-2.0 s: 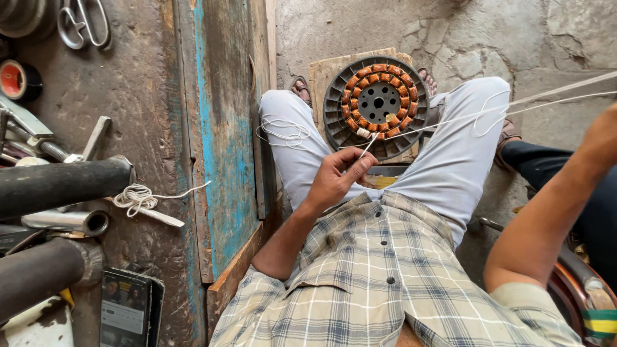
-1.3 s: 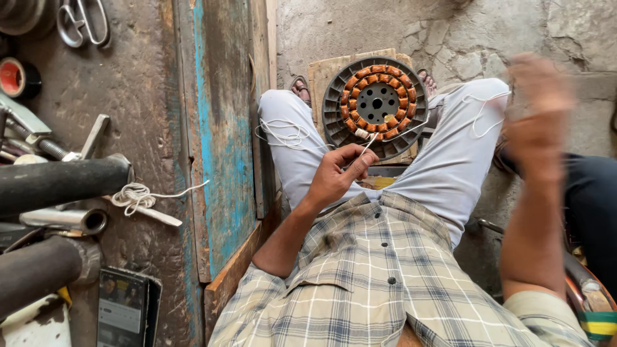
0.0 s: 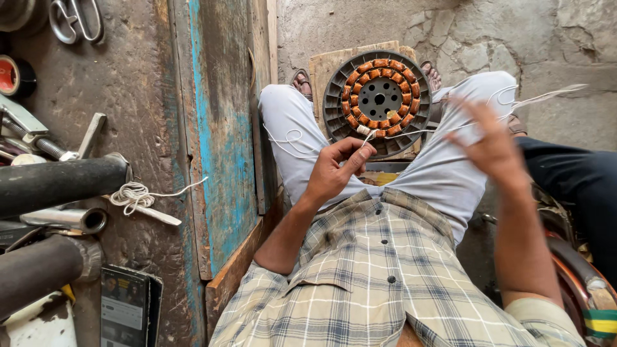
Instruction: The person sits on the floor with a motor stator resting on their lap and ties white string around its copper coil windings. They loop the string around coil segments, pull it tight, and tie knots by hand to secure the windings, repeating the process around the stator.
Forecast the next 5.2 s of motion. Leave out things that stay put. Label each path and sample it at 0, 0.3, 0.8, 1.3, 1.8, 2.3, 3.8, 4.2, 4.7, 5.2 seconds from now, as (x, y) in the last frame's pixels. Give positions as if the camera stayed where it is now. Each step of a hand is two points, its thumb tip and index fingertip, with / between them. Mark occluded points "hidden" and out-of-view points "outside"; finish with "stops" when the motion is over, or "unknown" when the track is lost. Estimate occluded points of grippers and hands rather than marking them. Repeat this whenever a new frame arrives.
long white string: (439, 129) (443, 119) (434, 123) (416, 132) (401, 145) (397, 141) (409, 106) (420, 105) stops
left hand: (366, 152)/(373, 152) (362, 153)/(369, 153) (364, 151)/(371, 153) (365, 150)/(372, 150) (364, 148)/(370, 149) (364, 154)/(368, 152) (372, 144)/(377, 132) (375, 144)/(375, 140) (378, 140)/(377, 132) (375, 143)/(377, 139)
right hand: (443, 139)/(453, 97) (570, 96)/(527, 105) (552, 98)/(534, 101) (488, 124)/(466, 131) (439, 167)/(434, 167) (415, 155)/(413, 137) (381, 151)/(388, 149) (381, 156)/(386, 153) (380, 154)/(383, 153) (386, 154)/(392, 153)

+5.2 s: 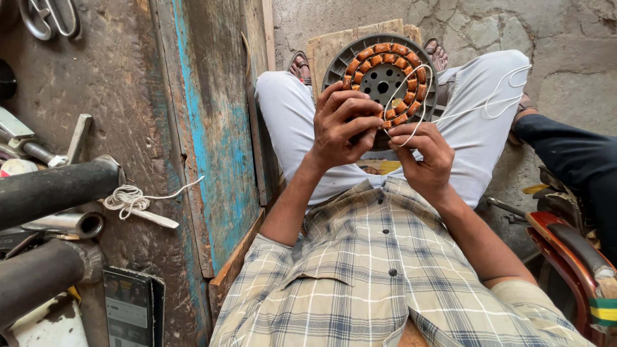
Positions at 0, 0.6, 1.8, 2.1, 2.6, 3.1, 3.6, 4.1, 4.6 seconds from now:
long white string: (426, 92) (427, 92) (417, 85) (416, 84) (416, 87) (411, 87) (419, 89) (457, 112) (403, 159)
right hand: (388, 140)/(395, 139) (389, 141)/(396, 141) (388, 111)/(393, 108) (384, 111)/(391, 108) (385, 108)/(391, 107) (380, 110)/(385, 108) (416, 133)/(439, 96) (569, 89)/(616, 69) (405, 189)/(404, 173)

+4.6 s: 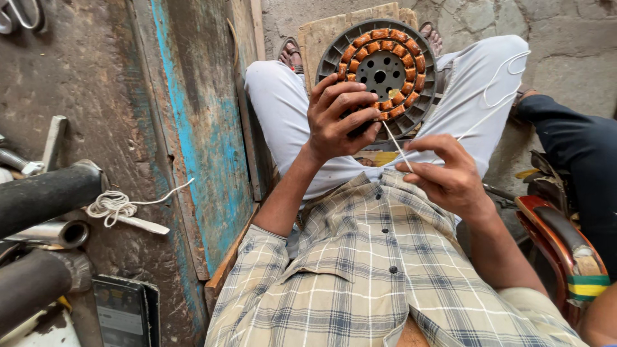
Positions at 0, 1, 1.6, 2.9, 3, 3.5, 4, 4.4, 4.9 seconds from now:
long white string: (399, 149) (414, 134) (398, 151) (372, 147) (379, 156) (400, 175) (389, 151) (377, 95) (356, 135)
left hand: (378, 120)/(376, 114) (381, 121)/(381, 116) (373, 119)/(375, 118) (375, 122)/(368, 91) (376, 123)/(367, 92) (387, 186)/(391, 174) (370, 169)/(361, 140) (265, 104)/(281, 105) (352, 149)/(358, 142)
right hand: (402, 181)/(401, 164) (431, 130)/(411, 157) (419, 147)/(403, 170) (365, 197)/(364, 183) (372, 204)/(371, 185) (424, 181)/(422, 177) (390, 168)/(394, 157) (461, 91)/(471, 83) (372, 142)/(372, 131)

